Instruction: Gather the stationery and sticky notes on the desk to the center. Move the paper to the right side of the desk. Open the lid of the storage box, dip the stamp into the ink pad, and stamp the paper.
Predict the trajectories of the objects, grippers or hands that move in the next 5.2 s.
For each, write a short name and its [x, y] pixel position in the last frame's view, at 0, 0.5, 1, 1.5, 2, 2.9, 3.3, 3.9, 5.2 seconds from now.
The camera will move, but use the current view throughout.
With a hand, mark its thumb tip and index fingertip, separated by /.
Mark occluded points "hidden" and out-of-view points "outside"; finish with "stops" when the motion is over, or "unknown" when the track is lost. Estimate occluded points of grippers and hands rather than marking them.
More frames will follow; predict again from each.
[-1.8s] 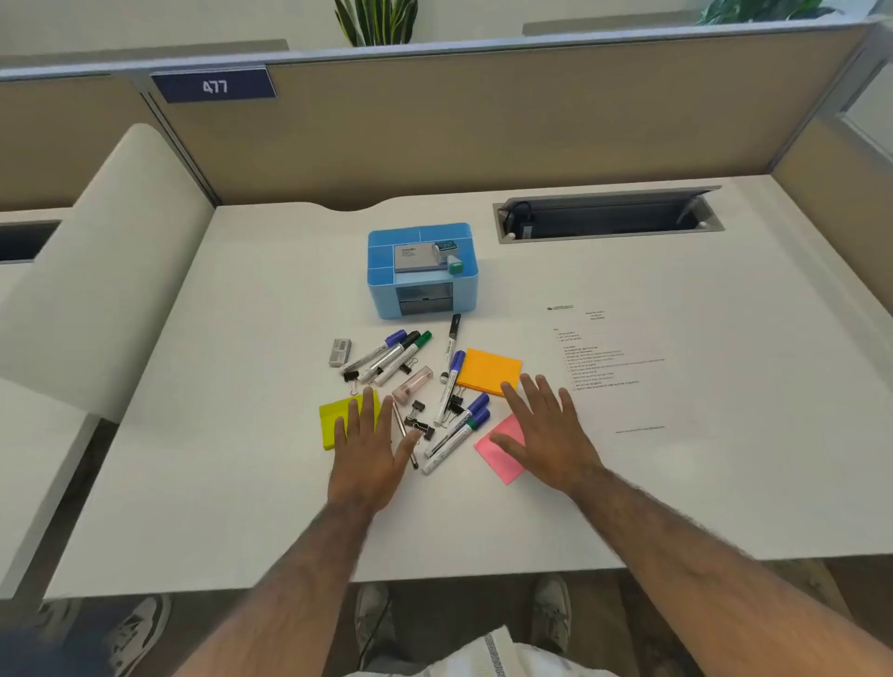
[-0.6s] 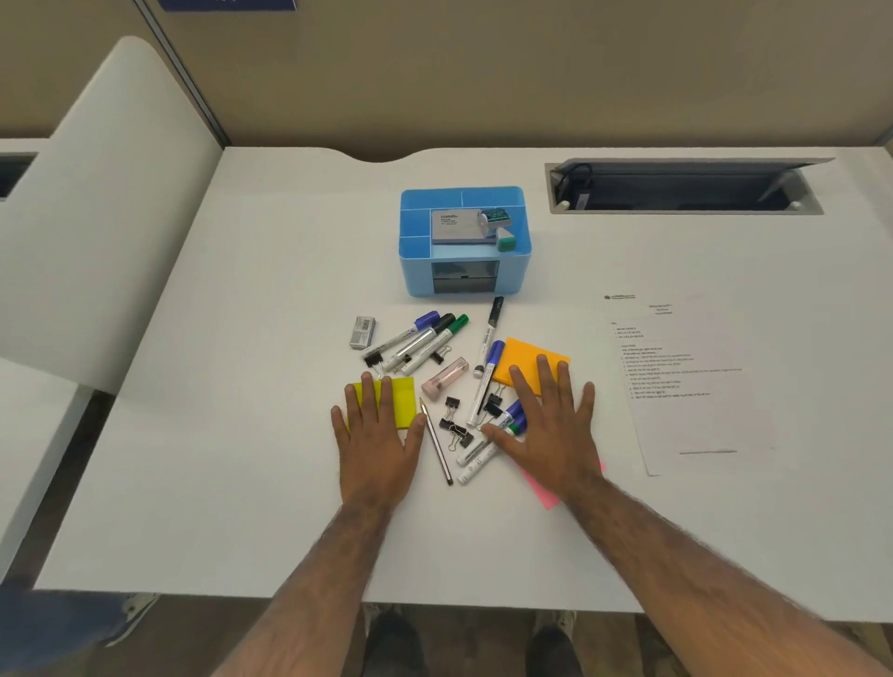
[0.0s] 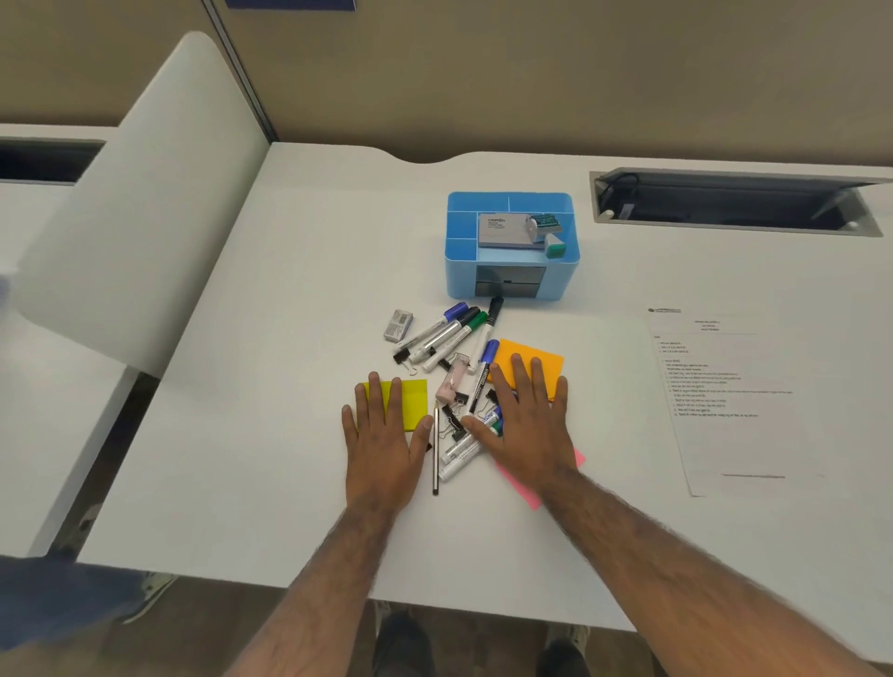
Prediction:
yellow-green sticky note pad: [399, 403] [370, 399] [371, 396] [402, 394] stops
orange sticky note pad: [527, 370] [491, 368] stops
pink sticky note pad: [539, 473] [501, 469] [507, 466] stops
printed paper sheet: [730, 398] [730, 398] [730, 398] [727, 395] [714, 405] [642, 434] [647, 433] [654, 422] [654, 422]
green-handled metal stamp: [547, 235] [547, 235] [547, 235] [547, 235] [547, 235] [547, 235] [547, 235] [547, 235] [582, 213]
blue-capped whiteboard marker: [469, 437] [445, 431] [456, 421] stops
blue-capped whiteboard marker with green band: [469, 452] [445, 444] [455, 436] [461, 431] stops
slim blue-capped marker: [480, 377] [447, 373] stops
slim black-capped marker: [486, 329] [455, 327] stops
green-capped marker: [455, 341] [429, 332] [436, 327] stops
black-capped whiteboard marker: [444, 335] [423, 325] [434, 317] stops
blue-capped whiteboard marker: [433, 329] [413, 319] [431, 306] stops
thin silver and black pen: [435, 451] [408, 429] [409, 420] [410, 431] stops
translucent pink correction tape: [452, 381] [416, 372] [418, 363] stops
black binder clip: hidden hidden [420, 433] [392, 445] stops
black binder clip: [508, 406] [488, 401] [465, 395] stops
left hand: [423, 417]/[394, 379] [424, 424]/[394, 387] [423, 413]/[387, 381] [566, 466]/[552, 419] [677, 441]/[660, 393] [607, 458]/[594, 405] [607, 461]/[595, 407] [526, 315]/[517, 277] [512, 228]/[504, 213]
right hand: [470, 414]/[499, 364] [439, 409]/[465, 363] [460, 407]/[491, 367] [664, 424]/[670, 404] [720, 435]/[748, 400] [642, 467]/[683, 431] [641, 470]/[683, 432] [621, 366]/[632, 348] [581, 217]/[596, 201]

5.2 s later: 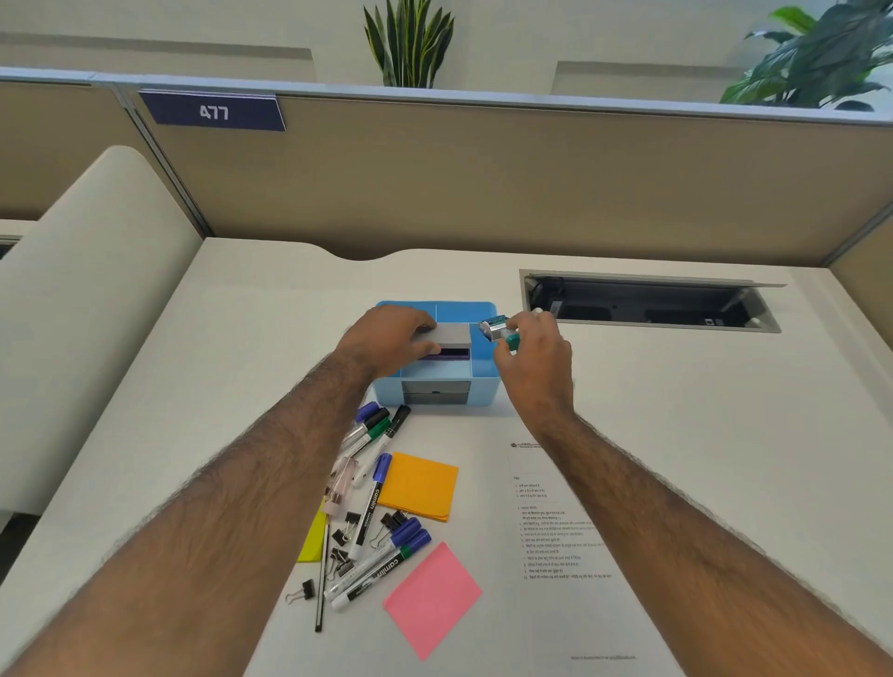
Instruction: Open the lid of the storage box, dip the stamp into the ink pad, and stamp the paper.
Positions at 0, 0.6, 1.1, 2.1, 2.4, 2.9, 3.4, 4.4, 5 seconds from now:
green-handled metal stamp: [501, 331] [470, 350] [459, 347] [442, 327] [441, 327] [437, 331] [478, 331] [613, 482] [664, 620]
grey ink pad with hinged lid: [445, 338] [437, 336] [435, 324] [430, 328] [430, 328] [427, 327] [437, 336] stops
left hand: [435, 344]/[429, 326] [434, 325]/[429, 322] [422, 288]/[413, 296] [417, 288]/[409, 302] [416, 289]/[410, 302] [412, 295]/[411, 306] [412, 323]/[410, 325] [546, 526]/[561, 494] [599, 598]/[573, 530]
right hand: [497, 340]/[512, 323] [467, 359]/[475, 345] [456, 339]/[459, 326] [448, 317]/[440, 310] [446, 318]/[437, 307] [452, 327]/[439, 321] [491, 333]/[480, 316] [635, 497]/[617, 476] [683, 628]/[656, 601]

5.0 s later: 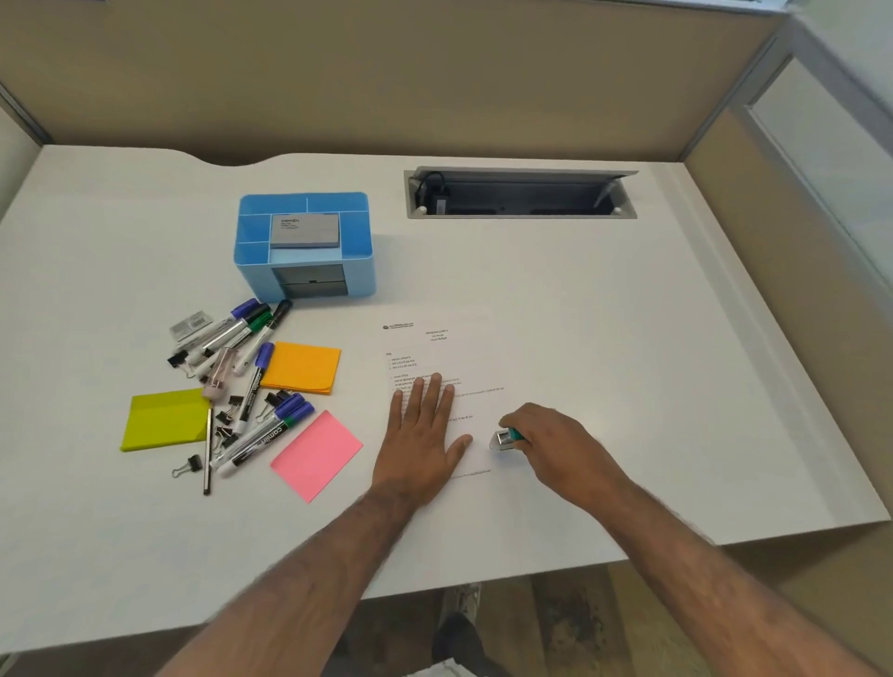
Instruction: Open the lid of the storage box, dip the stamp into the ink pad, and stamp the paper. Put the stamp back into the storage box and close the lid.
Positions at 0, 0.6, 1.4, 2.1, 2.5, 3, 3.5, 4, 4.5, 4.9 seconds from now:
green-handled metal stamp: [509, 437] [493, 445] [494, 447] [508, 424] [504, 372] [337, 239] [318, 222] stops
blue-capped whiteboard marker: [260, 430] [260, 430] [260, 430] [260, 430] [260, 430] [260, 430] [260, 430] [260, 430] [260, 430] [266, 412]
blue-capped whiteboard marker with green band: [266, 438] [266, 438] [266, 438] [266, 438] [266, 438] [266, 438] [266, 438] [266, 438] [266, 438] [284, 420]
left hand: [462, 434]/[444, 387] [461, 432]/[443, 385] [462, 434]/[445, 386] [460, 434]/[444, 386] [450, 418]/[433, 370] [287, 284]/[269, 242] [292, 270]/[276, 227] [285, 287]/[272, 250] [239, 455]/[230, 448] [259, 428]/[254, 426]
right hand: [520, 436]/[501, 423] [519, 445]/[488, 431] [519, 449]/[492, 437] [527, 418]/[510, 401] [505, 370]/[498, 360] [336, 261]/[339, 244] [314, 248]/[321, 232] [312, 253]/[315, 231] [341, 421]/[334, 411] [299, 418]/[308, 399]

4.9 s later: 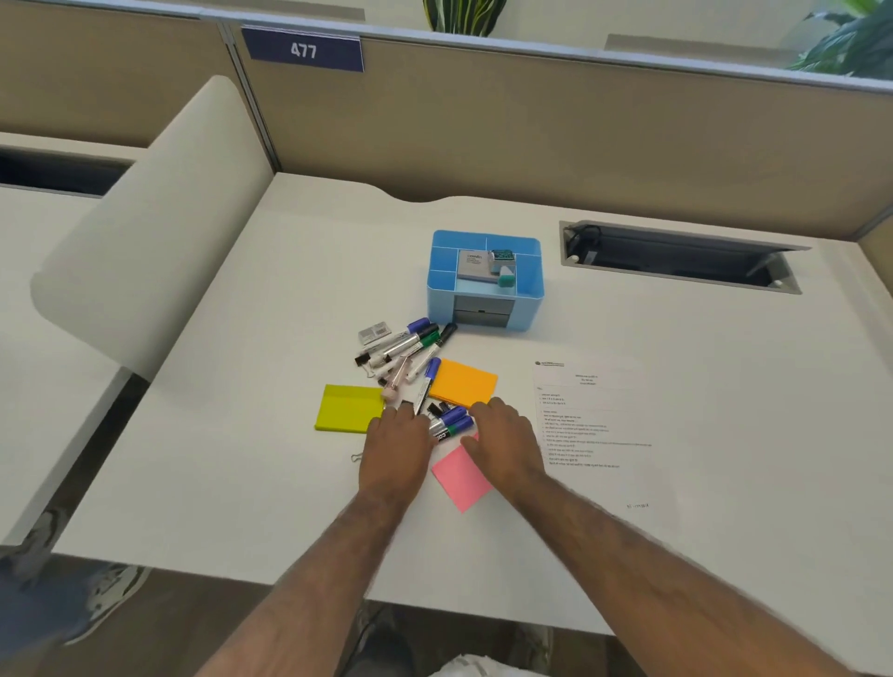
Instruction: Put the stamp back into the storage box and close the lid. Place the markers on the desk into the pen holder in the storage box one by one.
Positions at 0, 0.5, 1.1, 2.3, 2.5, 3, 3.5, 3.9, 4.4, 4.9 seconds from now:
orange sticky note pad: [463, 385] [463, 385] [463, 385] [463, 385] [463, 385] [463, 385] [487, 379] [485, 379] [490, 365] [479, 350]
blue-capped whiteboard marker: [444, 422] [444, 410] [424, 349] [462, 162] stops
blue-capped whiteboard marker with green band: [449, 431] [452, 430] [459, 403] [483, 224] [478, 234] [484, 239] stops
slim blue-capped marker: [426, 387] [426, 387] [426, 387] [426, 387] [426, 387] [426, 387] [442, 362] [425, 395] [453, 399] [452, 330]
slim black-capped marker: [433, 350] [433, 350] [433, 350] [433, 350] [433, 350] [433, 350] [442, 332] [423, 269] [440, 208] [450, 187]
black binder clip: [434, 409] [434, 409] [434, 409] [434, 409] [434, 409] [434, 409] [434, 409] [434, 407] [454, 408] [476, 409]
small black binder clip: hidden hidden [445, 398] [445, 398] [445, 398] [445, 398] [445, 398] [444, 400] [458, 399] [473, 399]
left hand: [430, 434]/[423, 431] [437, 413]/[433, 408] [429, 352]/[424, 353] [416, 238]/[412, 234] [400, 289]/[399, 290] [431, 354]/[420, 353] [434, 348]/[424, 348] [425, 294]/[419, 288] [444, 220]/[437, 218] [451, 208]/[445, 209]
right hand: [465, 432]/[472, 416] [470, 432]/[467, 428] [484, 396]/[481, 396] [492, 207]/[492, 209] [493, 222]/[486, 222] [454, 331]/[460, 331] [450, 356]/[458, 352] [439, 354]/[447, 346] [442, 349]/[454, 339] [440, 307]/[444, 306]

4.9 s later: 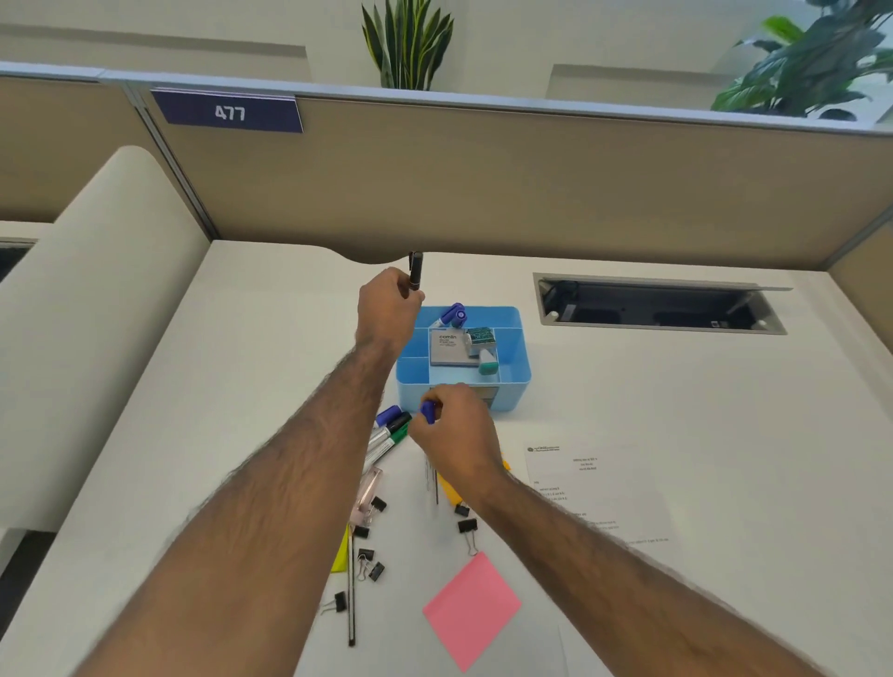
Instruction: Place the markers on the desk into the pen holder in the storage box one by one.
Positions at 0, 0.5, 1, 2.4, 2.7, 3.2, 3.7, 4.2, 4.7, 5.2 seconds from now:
slim blue-capped marker: [431, 449] [451, 281] [430, 317] [404, 320] stops
slim black-capped marker: [414, 283] [400, 308] stops
green-capped marker: [386, 445] [386, 445] [386, 445] [444, 297] [436, 290] [421, 302] [409, 311] stops
black-capped whiteboard marker: [385, 434] [385, 434] [385, 434] [391, 430] [383, 413] [388, 370] [437, 290] [416, 319] stops
blue-capped whiteboard marker: [381, 422] [381, 422] [381, 422] [381, 422] [381, 422] [381, 422] [381, 422] [380, 418] [390, 345] [491, 269]
left hand: [417, 289]/[410, 289] [366, 358]/[361, 350] [394, 444]/[380, 437] [378, 434]/[376, 428] [379, 418]/[377, 416] [384, 377]/[386, 372] [370, 392]/[367, 380] [370, 419]/[374, 409] [390, 348]/[394, 331] [406, 364]/[405, 351]
right hand: [415, 418]/[419, 415] [460, 260]/[462, 247] [450, 293]/[447, 298] [436, 275]/[451, 278] [430, 263]/[442, 272] [392, 313]/[405, 309] [445, 270]/[444, 271] [460, 293]/[449, 284] [414, 340]/[412, 322] [489, 251]/[492, 244]

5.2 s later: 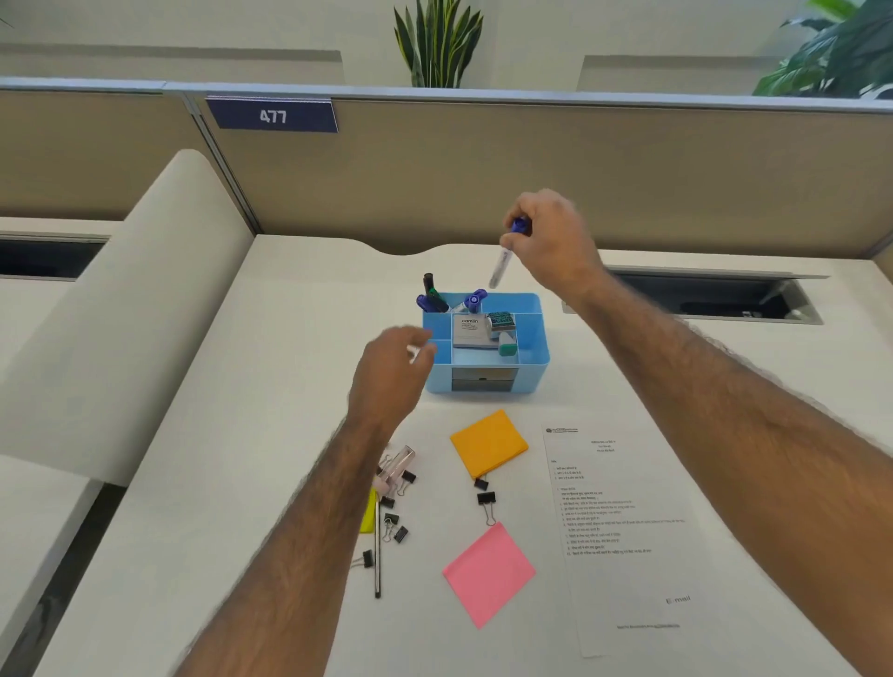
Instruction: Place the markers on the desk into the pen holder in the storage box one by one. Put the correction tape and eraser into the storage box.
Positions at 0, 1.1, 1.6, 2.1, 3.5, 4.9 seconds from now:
yellow-green sticky note pad: [368, 514] [368, 514] [342, 508] [336, 509] [345, 497] [360, 502]
blue-capped whiteboard marker: [508, 253] [463, 306] stops
thin silver and black pen: [377, 547] [377, 547] [377, 547] [378, 550] [494, 365] hidden
white eraser in printed sleeve: hidden [364, 410] [364, 410] [364, 410] [364, 410] [379, 390]
black binder clip: [391, 521] [391, 521] [391, 521] hidden [453, 506] [460, 495]
left hand: [428, 342]/[428, 332] [360, 443]/[373, 442] [337, 521]/[339, 504] [336, 548]/[340, 536] [347, 507]/[343, 497] [385, 391]/[381, 382]
right hand: [507, 237]/[510, 230] [474, 300]/[474, 299] [446, 442]/[440, 444] [376, 517]/[381, 490] [502, 329]/[501, 324] [465, 400]/[464, 385]

